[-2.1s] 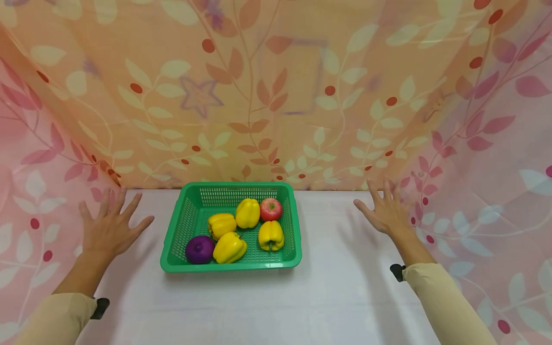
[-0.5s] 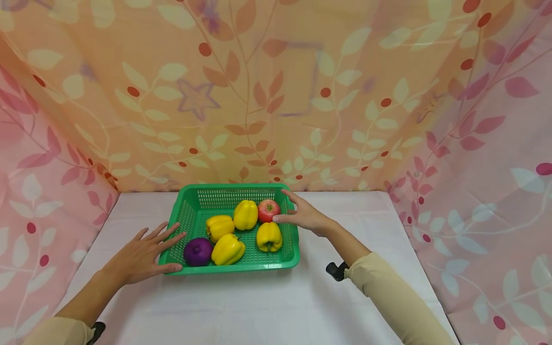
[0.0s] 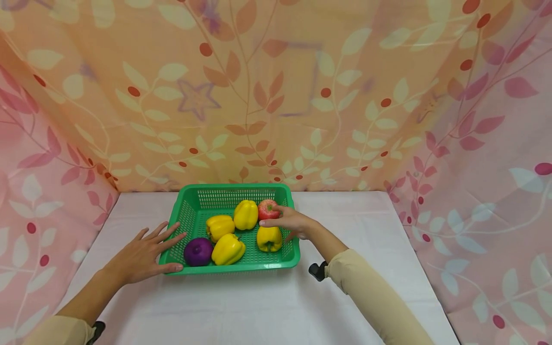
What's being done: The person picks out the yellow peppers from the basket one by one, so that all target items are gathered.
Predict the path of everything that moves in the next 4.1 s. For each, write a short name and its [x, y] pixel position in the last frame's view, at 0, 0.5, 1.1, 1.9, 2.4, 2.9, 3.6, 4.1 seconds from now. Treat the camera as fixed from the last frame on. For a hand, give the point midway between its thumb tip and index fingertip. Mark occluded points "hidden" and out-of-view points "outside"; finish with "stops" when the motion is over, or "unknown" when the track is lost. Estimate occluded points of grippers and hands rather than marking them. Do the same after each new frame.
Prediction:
yellow bell pepper: [269, 239] [269, 239] [268, 239] [267, 240] [267, 239] [268, 229] [297, 199] [331, 192]
right hand: [266, 215] [261, 219] [260, 227] [261, 230] [261, 230] [263, 218] [297, 191] [335, 184]

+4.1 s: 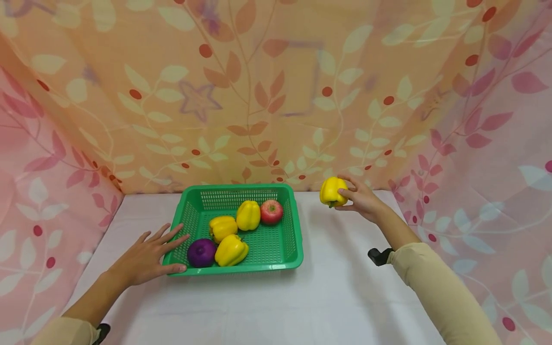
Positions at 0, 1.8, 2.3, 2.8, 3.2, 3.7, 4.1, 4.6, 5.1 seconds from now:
yellow bell pepper: [334, 192] [365, 218] stops
right hand: [338, 184] [370, 207] [352, 188] [306, 176] [278, 179] [257, 191] [250, 194] [244, 199] [241, 204]

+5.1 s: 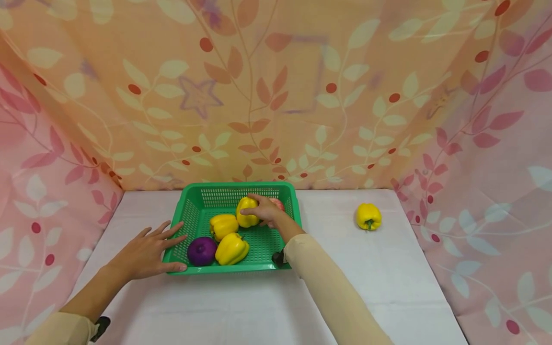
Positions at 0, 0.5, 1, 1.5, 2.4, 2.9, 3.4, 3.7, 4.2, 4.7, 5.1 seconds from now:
yellow bell pepper: [248, 212] [247, 212] [247, 216] [250, 211] [282, 187] [310, 188] [331, 211] [335, 214] stops
right hand: [242, 203] [244, 203] [246, 208] [250, 203] [285, 178] [315, 180] [333, 201] [338, 204] [343, 202] [342, 197] [337, 184]

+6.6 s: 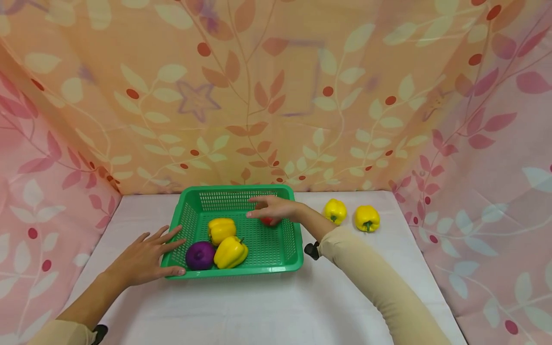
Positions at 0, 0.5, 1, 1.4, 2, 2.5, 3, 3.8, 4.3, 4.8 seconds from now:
yellow bell pepper: [230, 253] [230, 253] [230, 253] [232, 251] [230, 252] [230, 251] [232, 250] [247, 235] [280, 225] [320, 219]
right hand: [246, 209] [231, 233] [223, 241] [224, 240] [222, 246] [223, 246] [227, 244] [243, 227] [278, 218] [321, 214]

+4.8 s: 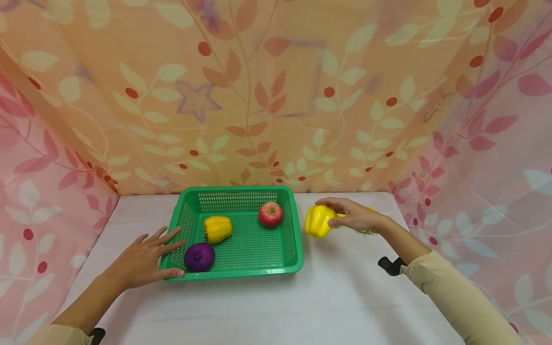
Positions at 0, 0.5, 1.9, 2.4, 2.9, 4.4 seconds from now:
yellow bell pepper: [320, 220] [348, 228] [374, 246] stops
right hand: [321, 215] [349, 224] [375, 240] [373, 239] [376, 229] [264, 195]

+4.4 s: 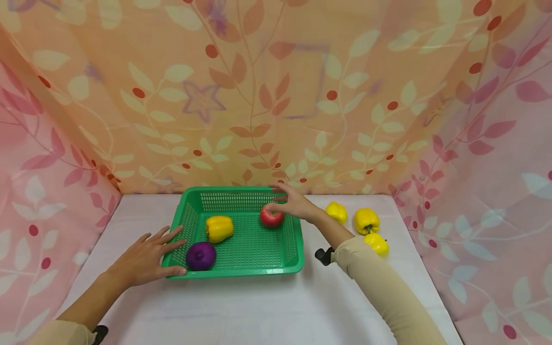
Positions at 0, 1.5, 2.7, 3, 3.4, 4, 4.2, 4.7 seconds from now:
yellow bell pepper: [219, 228] [219, 228] [216, 228] [220, 225] [231, 219] [265, 220] [281, 222] [315, 221]
right hand: [266, 196] [214, 218] [212, 225] [217, 222] [228, 216] [262, 217] [278, 219] [313, 218]

